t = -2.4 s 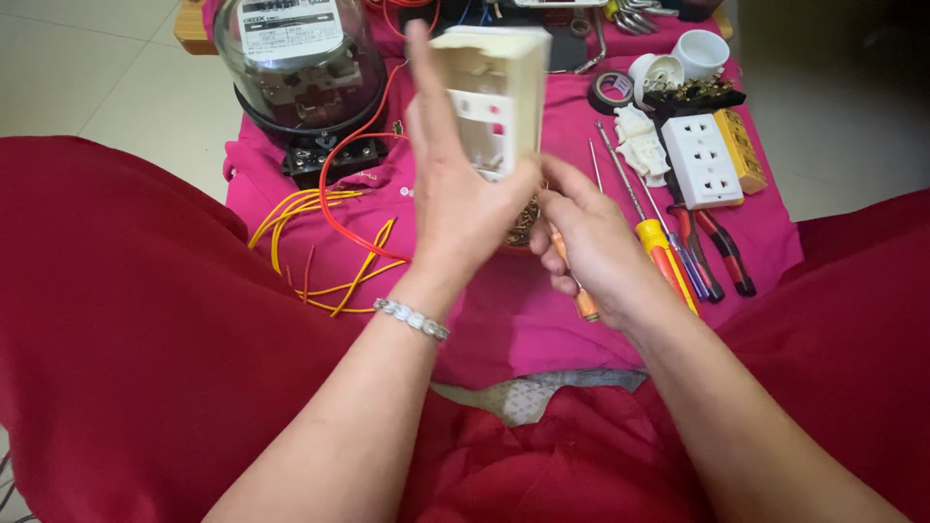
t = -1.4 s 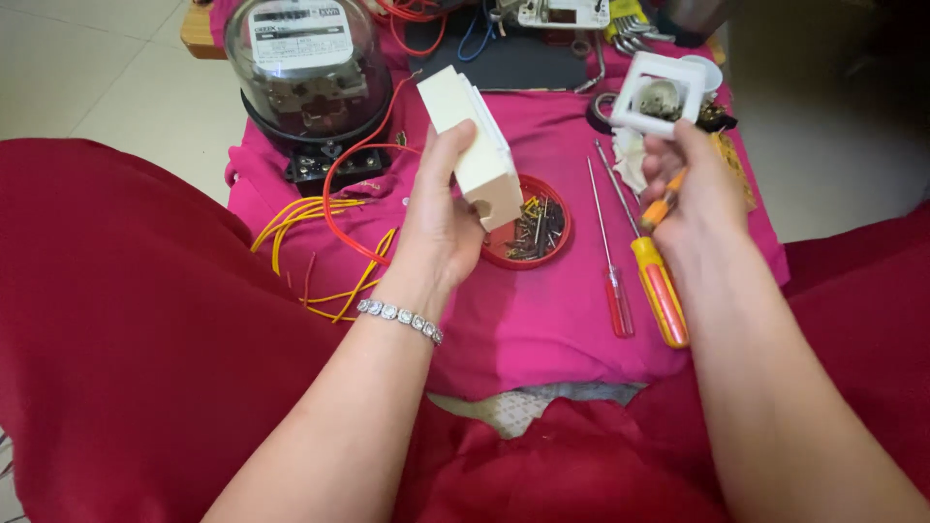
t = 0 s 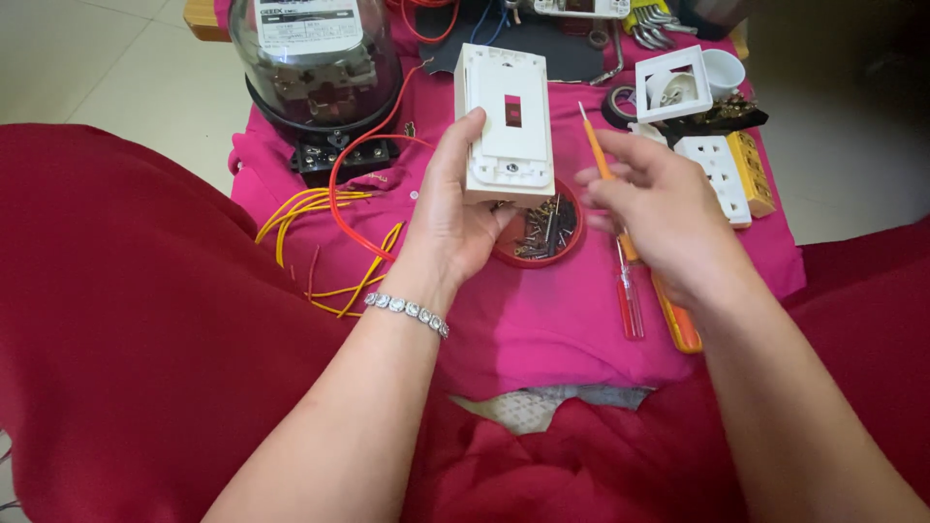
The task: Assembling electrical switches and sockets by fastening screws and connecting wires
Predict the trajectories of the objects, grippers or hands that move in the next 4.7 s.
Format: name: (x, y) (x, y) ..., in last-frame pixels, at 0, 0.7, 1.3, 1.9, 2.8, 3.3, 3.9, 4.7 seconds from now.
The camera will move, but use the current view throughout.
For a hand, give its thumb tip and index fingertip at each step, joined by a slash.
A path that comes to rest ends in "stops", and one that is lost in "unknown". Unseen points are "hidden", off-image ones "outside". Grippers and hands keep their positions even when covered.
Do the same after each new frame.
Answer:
cream switch box: (506, 123) (450, 120) (448, 111) (463, 107) (471, 112) (475, 110) (477, 115) (477, 118)
small orange tester screwdriver: (607, 179) (604, 212) stops
long red-handled screwdriver: (623, 276) (623, 276) (634, 229) (590, 232) (580, 243) (581, 247) (578, 267) (581, 261)
small metal screw: (507, 62) (471, 76) (466, 77) (463, 85) (475, 98) (479, 101) stops
left hand: (470, 123)/(507, 117) (461, 129)/(411, 88) (464, 128)/(423, 72) (456, 136)/(445, 46) (466, 145)/(460, 59) (466, 146)/(466, 64) stops
right hand: (597, 183)/(595, 134) (616, 262)/(637, 237) (644, 243)/(634, 248) (598, 244)/(577, 210) (597, 237)/(559, 207) (600, 231)/(544, 210) (581, 245)/(537, 220) (565, 272)/(554, 230)

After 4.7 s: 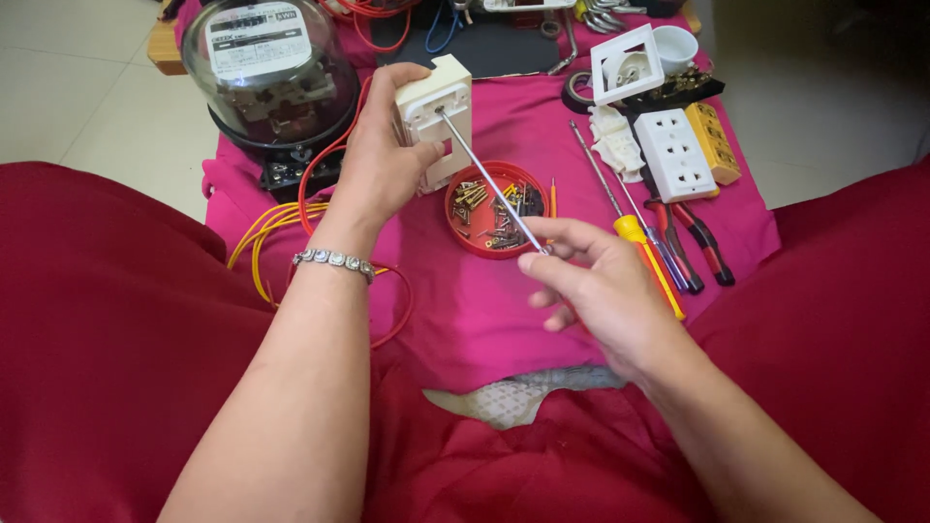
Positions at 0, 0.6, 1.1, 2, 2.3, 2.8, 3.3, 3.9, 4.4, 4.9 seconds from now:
long red-handled screwdriver: (543, 251) (544, 235) (547, 230) (550, 234) (555, 234) (547, 245) (547, 237) (552, 244) (532, 249) (523, 266)
left hand: (432, 155)/(423, 75) (436, 157)/(428, 77) (435, 137)/(422, 86) (432, 133)/(412, 86) (432, 141)/(411, 88) (435, 146)/(419, 84) (434, 141)/(418, 79) (433, 141)/(413, 85) (436, 145)/(422, 85) (440, 152)/(423, 91)
right hand: (530, 264)/(519, 224) (538, 241)/(520, 231) (560, 239)/(533, 217) (561, 240)/(534, 229) (572, 233)/(538, 229) (542, 269)/(531, 236) (542, 248)/(530, 226) (568, 233)/(529, 234) (536, 253)/(509, 251) (518, 265)/(515, 263)

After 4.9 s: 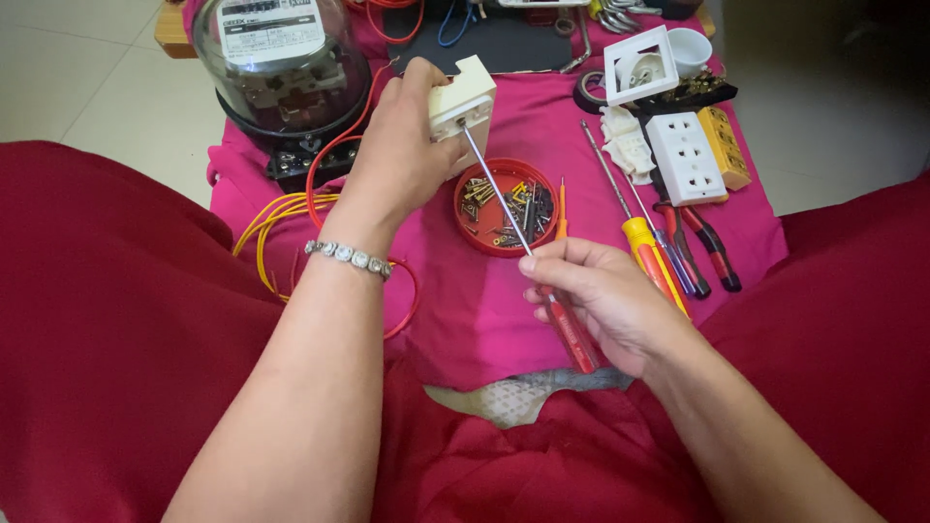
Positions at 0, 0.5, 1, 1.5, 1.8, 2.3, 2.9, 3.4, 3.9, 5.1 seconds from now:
cream switch box: (462, 108) (465, 96) (471, 97) (474, 100) (479, 104) (482, 108) (486, 108) (461, 97) (463, 103) (472, 108)
long red-handled screwdriver: (538, 269) (545, 260) (547, 257) (549, 256) (551, 260) (555, 261) (554, 263) (542, 243) (540, 252) (520, 203)
left hand: (456, 150)/(443, 88) (468, 139)/(446, 88) (464, 139)/(451, 88) (465, 141)/(454, 93) (470, 144)/(461, 97) (475, 148)/(462, 100) (486, 141)/(466, 100) (454, 137)/(442, 88) (454, 143)/(446, 91) (456, 150)/(452, 98)
right hand: (533, 268)/(529, 265) (534, 251)/(523, 253) (534, 243)/(521, 246) (544, 233)/(518, 236) (546, 231)/(518, 237) (545, 232)/(522, 226) (538, 230)/(520, 230) (508, 210)/(504, 209) (516, 197)/(493, 204) (524, 184)/(496, 194)

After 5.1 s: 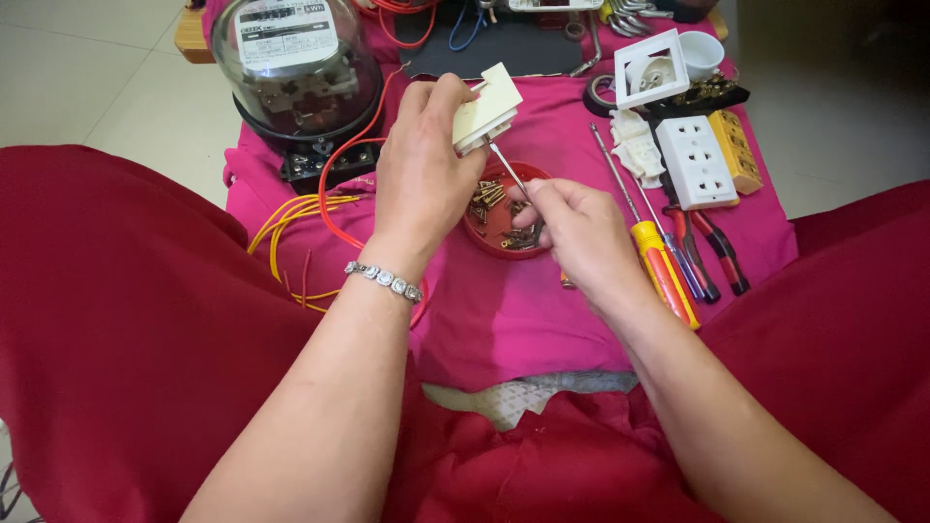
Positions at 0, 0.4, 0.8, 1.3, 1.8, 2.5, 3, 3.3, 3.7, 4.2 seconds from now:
cream switch box: (487, 110) (493, 110) (476, 110) (455, 123) (471, 139) (479, 147) (482, 152) stops
long red-handled screwdriver: (535, 203) (534, 197) (518, 197) (568, 252) (562, 259) (557, 270) (563, 288) (567, 295) (577, 302) (579, 316)
left hand: (471, 152)/(468, 101) (477, 153)/(473, 103) (457, 148)/(456, 101) (439, 162)/(431, 117) (456, 176)/(454, 133) (464, 188)/(461, 145) (461, 191)/(462, 148) (462, 191)/(465, 148) (467, 203)/(471, 150) (460, 201)/(471, 153)
right hand: (539, 184)/(510, 195) (540, 185)/(514, 186) (521, 186)/(504, 188) (512, 175)/(483, 196) (511, 193)/(499, 212) (501, 209)/(493, 211) (497, 206)/(495, 205) (503, 189)/(498, 200) (501, 193)/(504, 194) (495, 198)/(495, 199)

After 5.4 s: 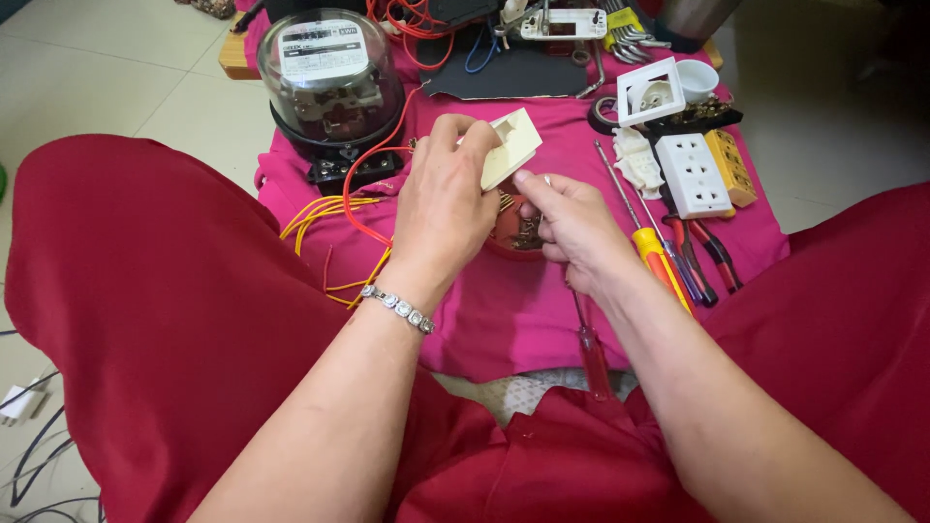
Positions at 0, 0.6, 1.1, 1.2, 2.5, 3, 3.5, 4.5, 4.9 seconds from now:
right hand: (520, 174)/(520, 198) (505, 187)/(510, 185) (504, 189)/(512, 182) (512, 181)/(515, 187) (507, 186)/(509, 187) (504, 178)/(511, 190) (504, 190)/(509, 187) (504, 185)/(507, 190) (511, 186)/(513, 195)

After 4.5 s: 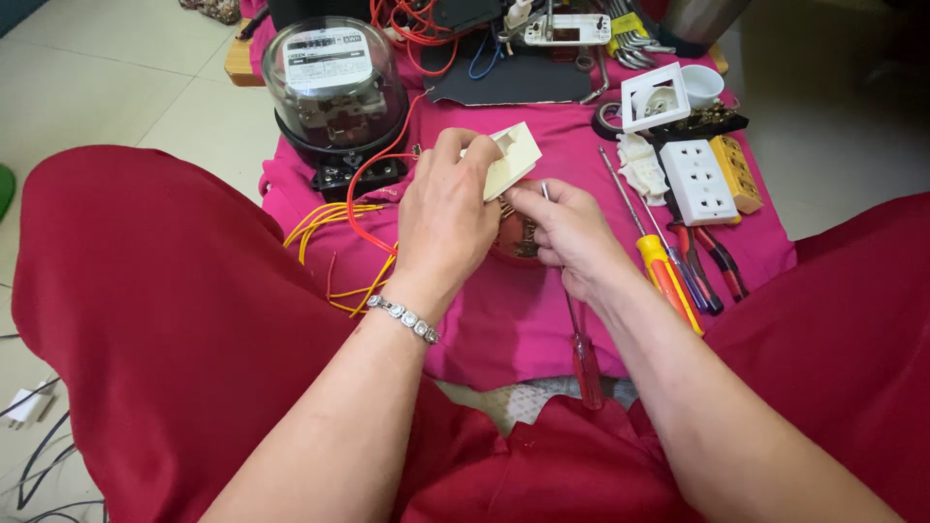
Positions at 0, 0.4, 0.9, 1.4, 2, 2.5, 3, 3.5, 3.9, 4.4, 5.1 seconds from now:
cream switch box: (507, 161) (507, 160) (507, 160) (506, 160) (502, 158) (504, 158) (505, 158) (505, 163) (501, 162) (502, 164) (450, 125)
left hand: (479, 203)/(493, 165) (478, 201)/(492, 164) (478, 202)/(493, 164) (482, 204)/(491, 163) (479, 203)/(489, 160) (479, 199)/(491, 159) (480, 202)/(491, 162) (479, 207)/(490, 167) (472, 204)/(487, 167) (476, 210)/(485, 174) (450, 167)/(432, 121)
right hand: (507, 198)/(510, 202) (514, 198)/(515, 207) (507, 199)/(508, 199) (506, 203)/(510, 197) (506, 199)/(508, 194) (506, 201)/(506, 200) (507, 195)/(507, 194) (503, 203)/(507, 198) (509, 202)/(506, 204) (501, 206)/(506, 200) (510, 231)/(498, 221)

